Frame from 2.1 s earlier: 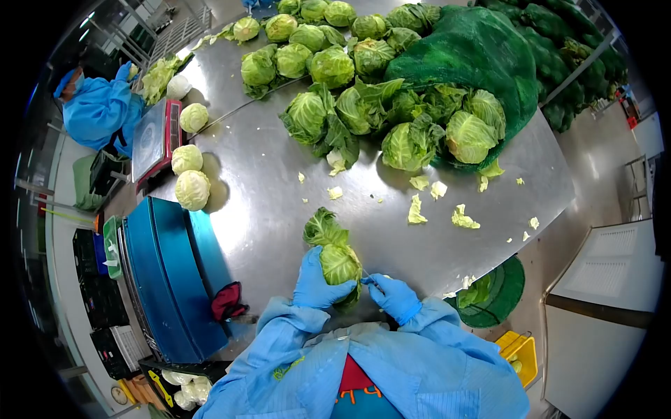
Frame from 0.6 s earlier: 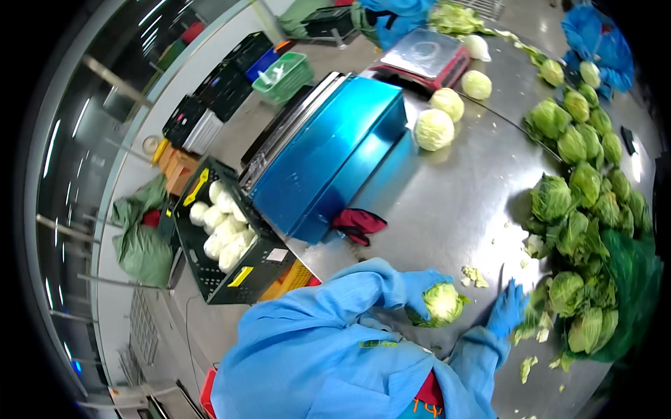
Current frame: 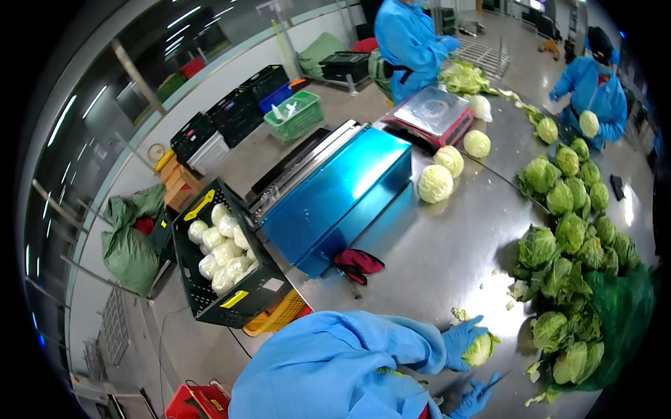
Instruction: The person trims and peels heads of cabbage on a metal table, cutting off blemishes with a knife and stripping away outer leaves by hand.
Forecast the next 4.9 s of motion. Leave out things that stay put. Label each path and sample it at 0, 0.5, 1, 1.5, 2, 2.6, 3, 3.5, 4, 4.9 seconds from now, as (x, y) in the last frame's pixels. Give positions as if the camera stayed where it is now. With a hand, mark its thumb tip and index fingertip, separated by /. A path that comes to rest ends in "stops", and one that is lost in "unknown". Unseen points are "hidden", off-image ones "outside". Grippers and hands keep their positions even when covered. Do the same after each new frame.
green cabbage head: (477, 348) (468, 357) (470, 353) (466, 347) (477, 352) (472, 347) (475, 359) (475, 347) (475, 360) (475, 368)
small knife: (497, 379) (497, 347) hidden hidden hidden (482, 352) (482, 357) (482, 363) (482, 369) hidden
large veined green cabbage leaf: hidden hidden hidden (538, 371) outside stops
green cabbage leaf: hidden hidden hidden hidden hidden hidden (484, 356) outside hidden hidden
left hand: (467, 365)/(485, 327) (459, 370)/(477, 345) (459, 372)/(481, 338) (458, 362)/(479, 322) (468, 357)/(493, 333) (460, 365)/(478, 333) (460, 378)/(485, 341) (467, 353)/(489, 323) (455, 371)/(496, 338) (459, 383)/(491, 346)
right hand: (480, 382)/(490, 376) (479, 361)/(485, 353) (475, 364)/(491, 353) (494, 374)/(497, 372) (480, 401)/(495, 395) (475, 360)/(495, 353) (486, 361)/(491, 359) outside (475, 376)/(487, 372) (488, 375)/(489, 372)

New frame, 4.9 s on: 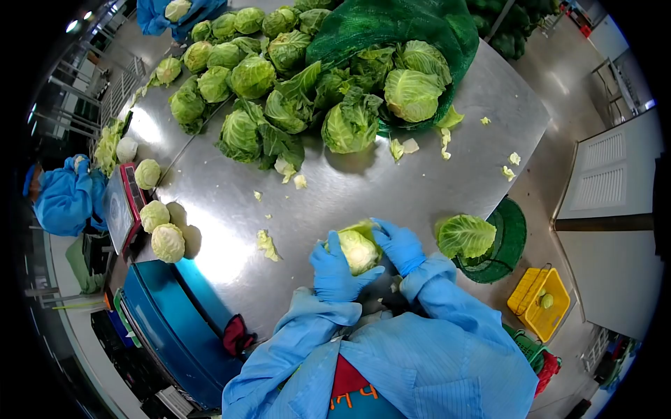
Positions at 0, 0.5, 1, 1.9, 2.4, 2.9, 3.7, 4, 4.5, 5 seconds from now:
green cabbage head: (353, 252) (348, 254) (350, 247) (350, 250) (338, 259) (349, 247) (350, 250) (362, 238) (366, 234) (363, 242)
small knife: hidden hidden (354, 238) (369, 221) (361, 235) (353, 249) (365, 227) (370, 234) (370, 216) (368, 225)
large veined green cabbage leaf: (465, 237) (507, 241) hidden hidden hidden hidden hidden hidden hidden hidden
light green cabbage leaf: (363, 227) (496, 210) hidden hidden hidden hidden hidden hidden hidden hidden
pale ragged cabbage leaf: hidden hidden hidden (359, 220) (433, 209) (445, 210) stops
left hand: (370, 271)/(328, 233) (359, 279)/(324, 235) (370, 267)/(326, 225) (366, 272)/(323, 233) (341, 291)/(316, 241) (344, 256)/(323, 233) (367, 267)/(321, 234) (381, 256)/(341, 219) (387, 249)/(344, 215) (378, 261)/(338, 222)
right hand: (373, 229)/(376, 220) (463, 224)/(475, 208) (363, 248)/(359, 217) (360, 225)/(358, 218) (440, 205)/(452, 189) (362, 262)/(364, 244) (369, 248)/(376, 220) (377, 248)/(386, 215) (379, 227)/(380, 214) (387, 228)/(391, 208)

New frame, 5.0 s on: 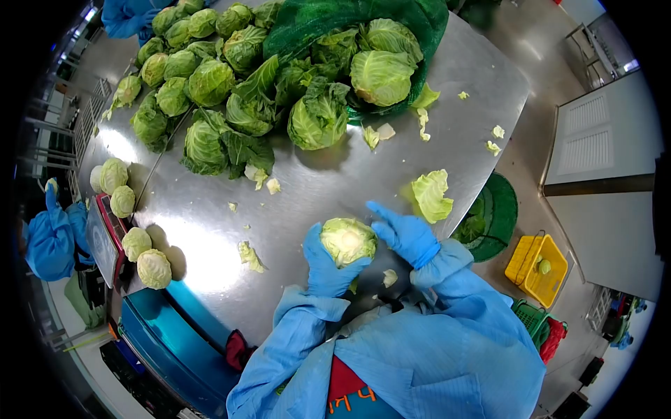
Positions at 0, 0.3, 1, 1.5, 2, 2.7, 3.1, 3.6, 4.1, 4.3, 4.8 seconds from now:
green cabbage head: (347, 243) (347, 241) (347, 244) (339, 257) (356, 236) (360, 229) (361, 225) (361, 241) (350, 253) (339, 257) (328, 253)
small knife: (350, 225) (349, 231) (364, 207) (480, 191) (369, 224) (356, 211) (359, 206) (382, 188) (369, 221) (346, 206) hidden
pale ragged cabbage leaf: (432, 196) (432, 196) (432, 196) (472, 156) (493, 159) stops
pale green cabbage leaf: hidden hidden (357, 218) (461, 221) hidden hidden hidden hidden hidden hidden hidden
pale green cabbage leaf: hidden hidden hidden hidden hidden hidden hidden (381, 209) (369, 208) (367, 206) (472, 222)
left hand: (366, 261)/(318, 226) (365, 259)/(320, 224) (363, 266)/(318, 227) (347, 287)/(308, 237) (372, 257)/(326, 222) (379, 248)/(335, 210) (386, 243)/(333, 205) (380, 267)/(336, 223) (364, 282)/(329, 232) (346, 287)/(320, 233) (335, 283)/(313, 229)
right hand: (371, 226)/(372, 203) (361, 242)/(359, 207) (361, 214)/(362, 207) (470, 210)/(481, 193) (372, 240)/(378, 215) (368, 227)/(371, 201) (370, 215)/(370, 200) (382, 208)/(376, 192) (373, 223)/(381, 184) (355, 231)/(353, 196) (465, 220)/(476, 196)

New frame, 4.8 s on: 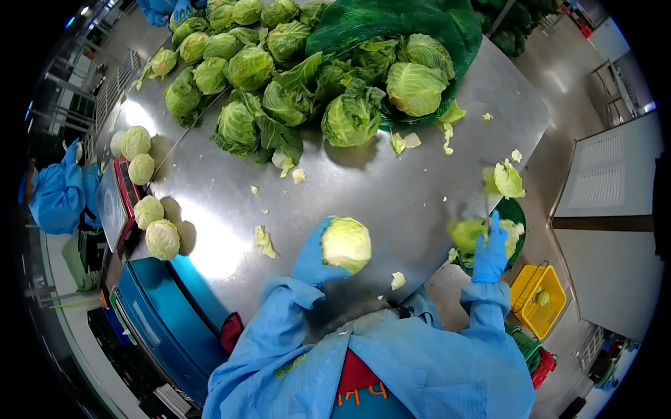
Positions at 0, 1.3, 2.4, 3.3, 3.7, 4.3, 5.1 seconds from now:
green cabbage head: (345, 245) (365, 221) (337, 246) (349, 228) (370, 218) (380, 219) (367, 219)
small knife: hidden (360, 214) hidden (378, 209) (371, 231) (391, 189) (369, 212)
broad pale cabbage leaf: hidden hidden (404, 208) (466, 219) stops
white cabbage stem slice: hidden hidden hidden hidden hidden (384, 191) (382, 163)
left hand: (348, 275)/(333, 221) (380, 242)/(344, 205) (351, 275)/(328, 224) (349, 250)/(344, 199) (377, 245)/(351, 192) (388, 244)/(360, 194) (381, 243)/(344, 200)
right hand: (477, 234)/(489, 211) (375, 226)/(388, 228) (430, 203)/(434, 198) (371, 229)/(376, 218) (379, 245)/(394, 248) (397, 206)/(405, 218) (377, 224)/(389, 236)

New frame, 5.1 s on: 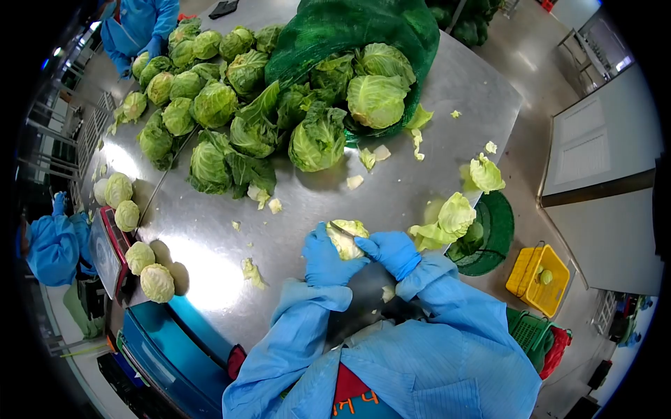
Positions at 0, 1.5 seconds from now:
green cabbage head: (346, 240) (327, 286)
left hand: (364, 261)/(321, 225) (332, 310)/(310, 259)
right hand: (356, 244)/(371, 252) (365, 228)/(345, 228)

